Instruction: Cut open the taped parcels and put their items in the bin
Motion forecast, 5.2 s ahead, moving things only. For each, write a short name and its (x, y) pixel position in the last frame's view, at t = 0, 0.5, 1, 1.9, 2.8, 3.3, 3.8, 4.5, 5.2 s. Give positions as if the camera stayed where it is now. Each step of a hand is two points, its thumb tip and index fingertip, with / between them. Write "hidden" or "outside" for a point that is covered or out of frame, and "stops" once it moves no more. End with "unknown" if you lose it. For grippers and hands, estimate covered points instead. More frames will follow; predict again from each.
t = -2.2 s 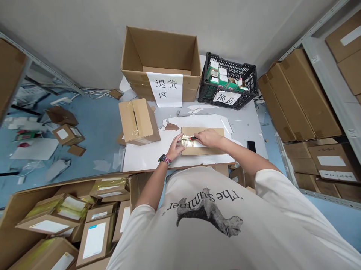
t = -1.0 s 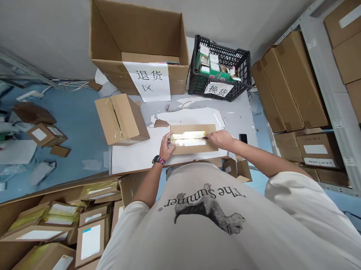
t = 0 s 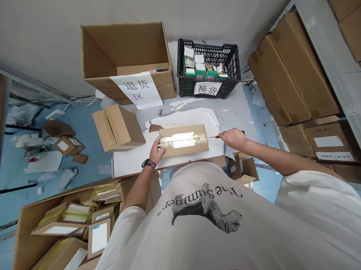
red and black utility knife: (221, 137) (208, 124) (203, 124) (214, 139) (218, 137) (209, 135) (211, 137) (213, 133) (210, 134)
left hand: (165, 148)/(163, 137) (195, 146)/(195, 136) (202, 142)/(198, 140) (199, 142)/(197, 140) (194, 138)/(196, 132) (193, 137)/(194, 126) (191, 136)/(194, 125) (192, 134)/(195, 125) (197, 138)/(196, 131)
right hand: (229, 137)/(226, 138) (206, 131)/(207, 123) (202, 129)/(202, 125) (214, 141)/(217, 144) (218, 138)/(212, 133) (208, 136)/(204, 130) (215, 141)/(210, 134) (216, 135)/(212, 131) (207, 130)/(207, 129)

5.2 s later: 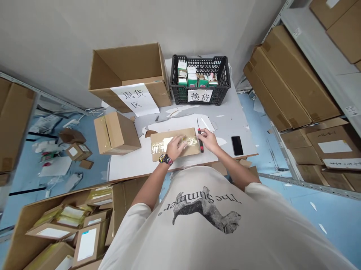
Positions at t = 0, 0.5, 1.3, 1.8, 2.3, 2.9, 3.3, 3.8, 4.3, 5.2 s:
red and black utility knife: (200, 138) (160, 141) (152, 149) (153, 149) (146, 154) (149, 157) (139, 154) (140, 154) (144, 158) (144, 146)
left hand: (186, 141)/(187, 135) (157, 146)/(159, 143) (151, 150)/(153, 152) (153, 149)/(154, 151) (143, 156)/(145, 157) (147, 160)/(148, 160) (131, 155)/(140, 155) (136, 159)/(140, 152) (141, 162)/(145, 154) (143, 151)/(143, 145)
right hand: (196, 133)/(198, 133) (169, 147)/(168, 142) (159, 149)/(166, 145) (159, 154)/(164, 149) (164, 151)/(165, 149) (164, 152)/(164, 149) (164, 148)/(161, 140) (163, 146)/(161, 136) (165, 146)/(160, 137) (164, 149)/(162, 139)

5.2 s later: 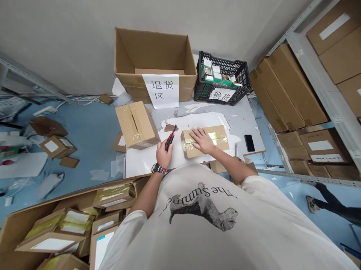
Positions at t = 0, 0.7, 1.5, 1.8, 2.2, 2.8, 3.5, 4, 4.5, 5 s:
long taped cardboard parcel: (205, 142) (207, 139) (215, 121) (214, 128) (213, 129) (214, 127) (211, 126) (212, 135) stops
red and black utility knife: (170, 140) (170, 146) (170, 146) (170, 146) (170, 146) (170, 146) (170, 146) (170, 146) (173, 147) (170, 147)
left hand: (171, 145)/(169, 139) (178, 140)/(177, 140) (192, 140)/(185, 130) (185, 142)/(183, 138) (192, 138)/(188, 139) (192, 137)/(190, 139) (198, 150)/(190, 144) (179, 155)/(178, 145) (172, 152)/(168, 151) (172, 154)/(166, 152)
right hand: (192, 143)/(188, 134) (218, 133)/(219, 131) (224, 133)/(220, 124) (224, 134)/(220, 133) (220, 136)/(216, 138) (220, 136)/(215, 136) (216, 146)/(214, 140) (224, 147)/(220, 143) (228, 136)/(224, 133) (244, 147)/(249, 143)

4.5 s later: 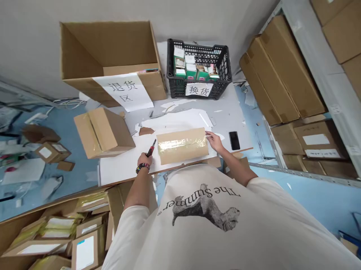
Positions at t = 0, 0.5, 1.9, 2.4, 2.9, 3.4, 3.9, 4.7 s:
red and black utility knife: (151, 151) (147, 152) (147, 157) (148, 150) (149, 142) (154, 127) (177, 134) (198, 133)
left hand: (151, 156)/(148, 155) (152, 158)/(146, 156) (155, 160)/(148, 157) (154, 160)/(148, 157) (155, 147)/(151, 147) (159, 137)/(154, 133) (175, 145)/(172, 139) (173, 148)/(170, 137)
right hand: (208, 137)/(205, 133) (230, 145)/(237, 140) unknown

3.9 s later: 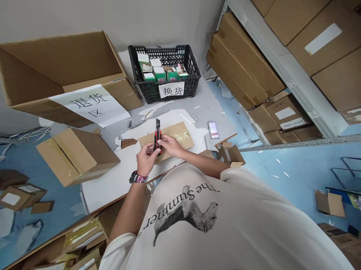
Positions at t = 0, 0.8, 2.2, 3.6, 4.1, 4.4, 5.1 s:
red and black utility knife: (157, 137) (180, 130) (166, 140) (153, 146) (156, 144) (164, 143) (157, 144)
left hand: (159, 149)/(155, 144) (159, 152)/(154, 142) (153, 153)/(145, 144) stops
right hand: (155, 140)/(157, 141) (181, 133)/(180, 132) (171, 143)/(168, 140) (156, 147)/(156, 146) (162, 145)/(160, 145) (168, 144)/(165, 144) (160, 145)/(156, 144)

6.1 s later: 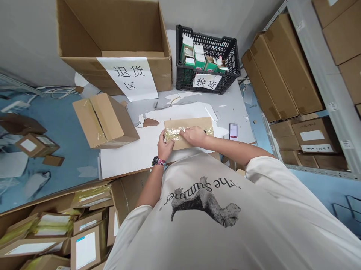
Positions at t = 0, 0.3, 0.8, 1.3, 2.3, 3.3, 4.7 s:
red and black utility knife: (184, 131) (193, 132) (219, 131) (223, 131) (210, 121) (210, 120) (216, 133)
left hand: (173, 140)/(166, 129) (174, 140)/(167, 129) (173, 139)/(163, 126) (172, 138)/(163, 126) (206, 140)/(203, 132) (208, 136)/(203, 133) (205, 135)/(204, 135)
right hand: (189, 136)/(184, 134) (199, 134)/(194, 133) (225, 133)/(218, 131) (229, 133)/(221, 132) (207, 127)/(207, 121) (207, 123)/(207, 121) (215, 135)/(217, 138)

